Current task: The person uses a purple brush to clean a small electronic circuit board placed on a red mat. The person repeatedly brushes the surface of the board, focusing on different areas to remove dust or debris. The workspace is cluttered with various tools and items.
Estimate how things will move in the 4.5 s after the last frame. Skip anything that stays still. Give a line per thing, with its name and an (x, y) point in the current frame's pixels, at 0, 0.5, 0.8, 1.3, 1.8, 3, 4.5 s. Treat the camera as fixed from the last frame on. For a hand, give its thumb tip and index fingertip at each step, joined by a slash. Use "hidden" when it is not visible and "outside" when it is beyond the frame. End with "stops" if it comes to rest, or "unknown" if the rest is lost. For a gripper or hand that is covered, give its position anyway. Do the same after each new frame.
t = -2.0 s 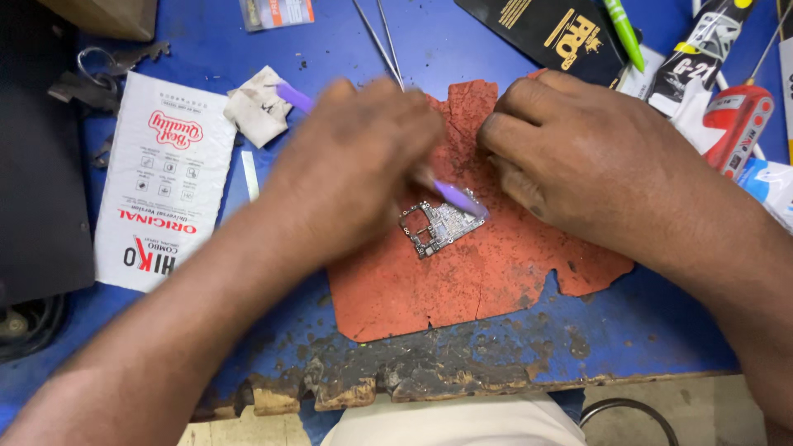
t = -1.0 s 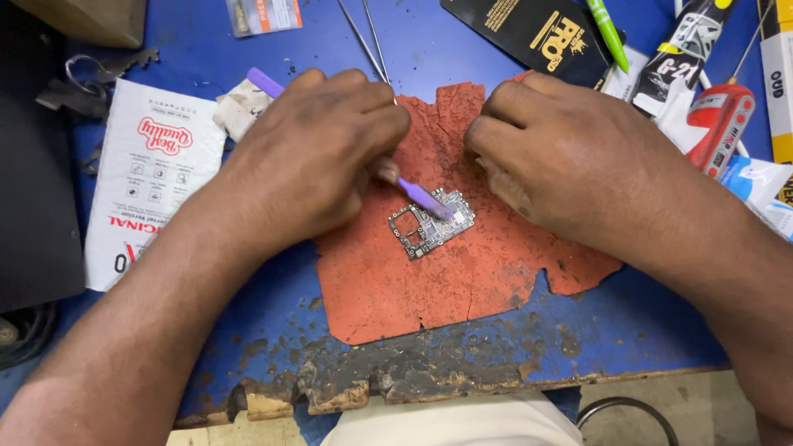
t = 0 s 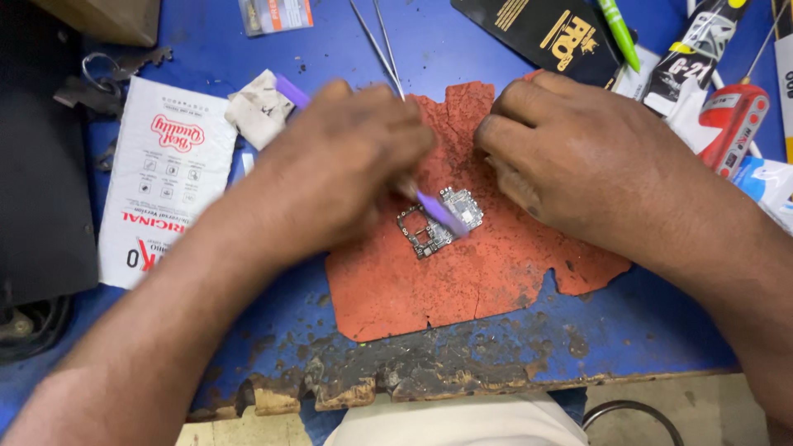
purple toothbrush: (372, 156) (353, 142) (352, 139) (378, 166) (378, 166) (393, 176) (386, 173)
left hand: (396, 178)/(415, 163) (380, 164)/(388, 155) (380, 163)/(383, 157) (399, 193)/(415, 189) (388, 195)/(416, 197) (421, 194)/(436, 186) (410, 195)/(427, 185)

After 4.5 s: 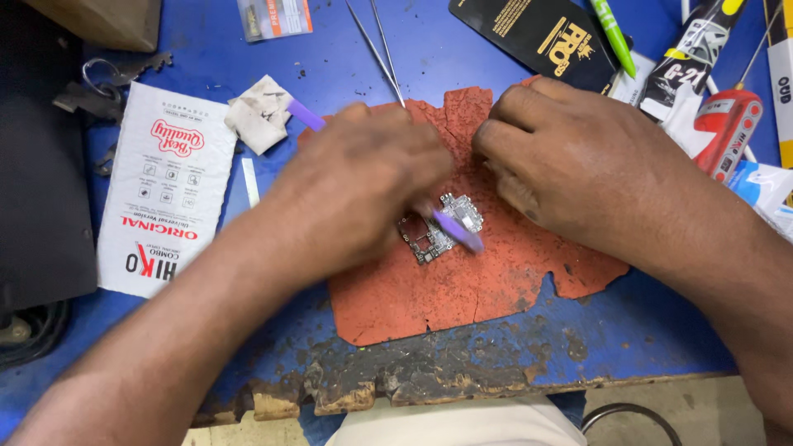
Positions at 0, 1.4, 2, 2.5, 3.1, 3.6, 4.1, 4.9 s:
purple toothbrush: (385, 177) (360, 175) (344, 169) (342, 165) (352, 156) (357, 152) (381, 176) (361, 155)
left hand: (410, 199)/(426, 189) (388, 193)/(398, 192) (369, 195)/(372, 194) (375, 190)/(373, 188) (389, 178)/(394, 170) (390, 179)/(401, 171) (397, 192)/(421, 183) (384, 182)/(401, 165)

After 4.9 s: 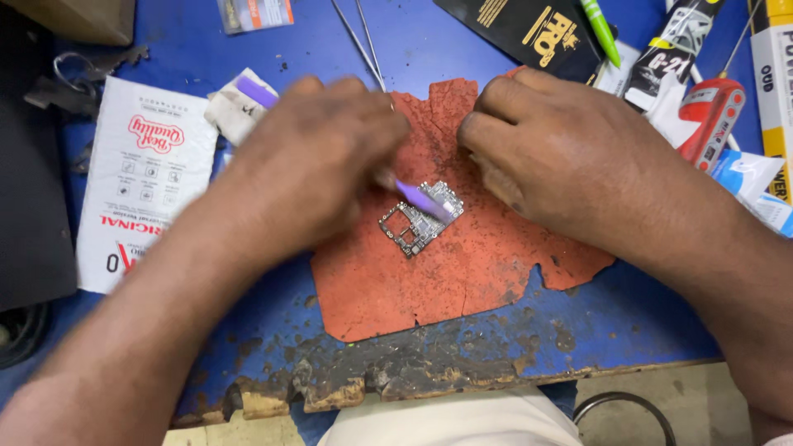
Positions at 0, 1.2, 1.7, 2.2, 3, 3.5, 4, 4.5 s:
purple toothbrush: (346, 150) (339, 146) (362, 170) (362, 170) (345, 146) (347, 147) (365, 170) (343, 145)
left hand: (370, 177)/(386, 159) (377, 161)/(374, 154) (402, 183)/(414, 174) (406, 179)/(405, 175) (376, 159)/(381, 148) (386, 165)/(385, 153) (390, 178)/(403, 170) (380, 163)/(384, 148)

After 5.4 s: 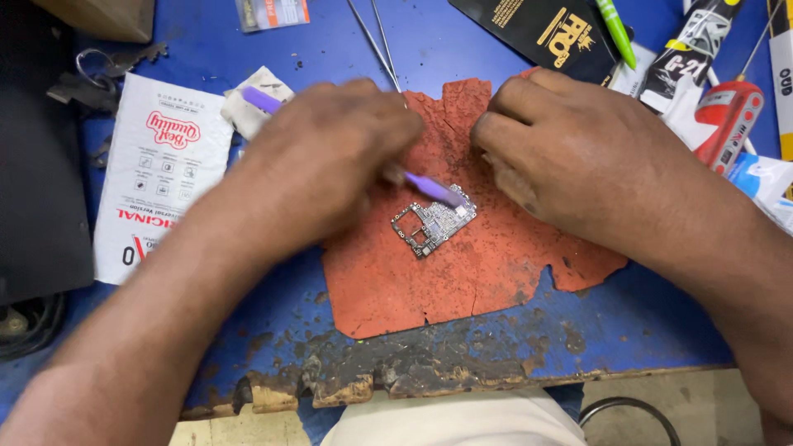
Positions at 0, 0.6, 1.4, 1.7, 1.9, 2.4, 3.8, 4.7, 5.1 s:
purple toothbrush: (354, 147) (352, 154) (360, 171) (332, 125) (334, 102) (337, 112) (366, 151) (360, 149) (371, 162)
left hand: (387, 170)/(394, 156) (384, 173)/(391, 167) (390, 193)/(402, 184) (358, 146)/(377, 128) (374, 111)/(370, 103) (370, 134)/(383, 115) (383, 176)/(405, 170) (378, 166)/(401, 165) (381, 179)/(405, 185)

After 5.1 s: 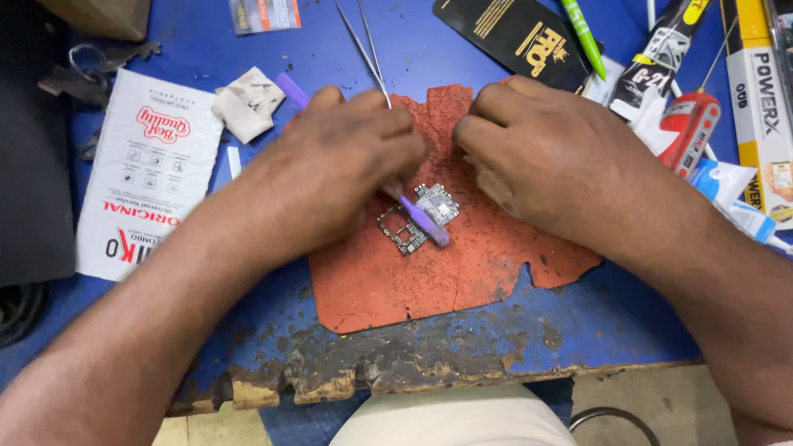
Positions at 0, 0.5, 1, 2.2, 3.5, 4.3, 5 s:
purple toothbrush: (363, 160) (354, 150) (338, 142) (347, 148) (355, 145) (357, 146) (346, 136)
left hand: (373, 177)/(396, 182) (375, 164)/(401, 158) (343, 162)/(365, 156) (360, 169)/(380, 160) (394, 163)/(398, 153) (395, 162)/(400, 150) (372, 148)/(377, 148)

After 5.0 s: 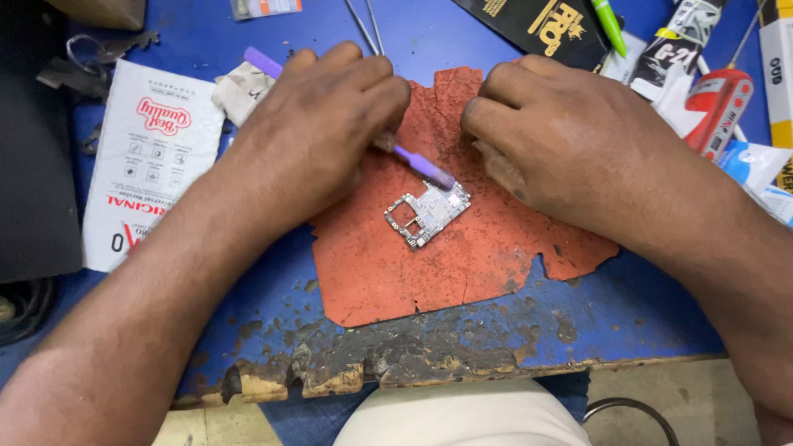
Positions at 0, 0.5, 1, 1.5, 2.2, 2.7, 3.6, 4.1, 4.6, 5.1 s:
purple toothbrush: (349, 120) (371, 139) (358, 128) (352, 124) (363, 144) (346, 132) (368, 153) (345, 129) (352, 130) (371, 159)
left hand: (376, 132)/(382, 132) (409, 168)/(414, 150) (395, 139)/(411, 125) (378, 142)/(387, 137) (392, 159)/(414, 150) (364, 155)/(378, 147) (401, 171)/(401, 170) (367, 147)/(383, 139) (388, 149)/(389, 146) (407, 183)/(412, 180)

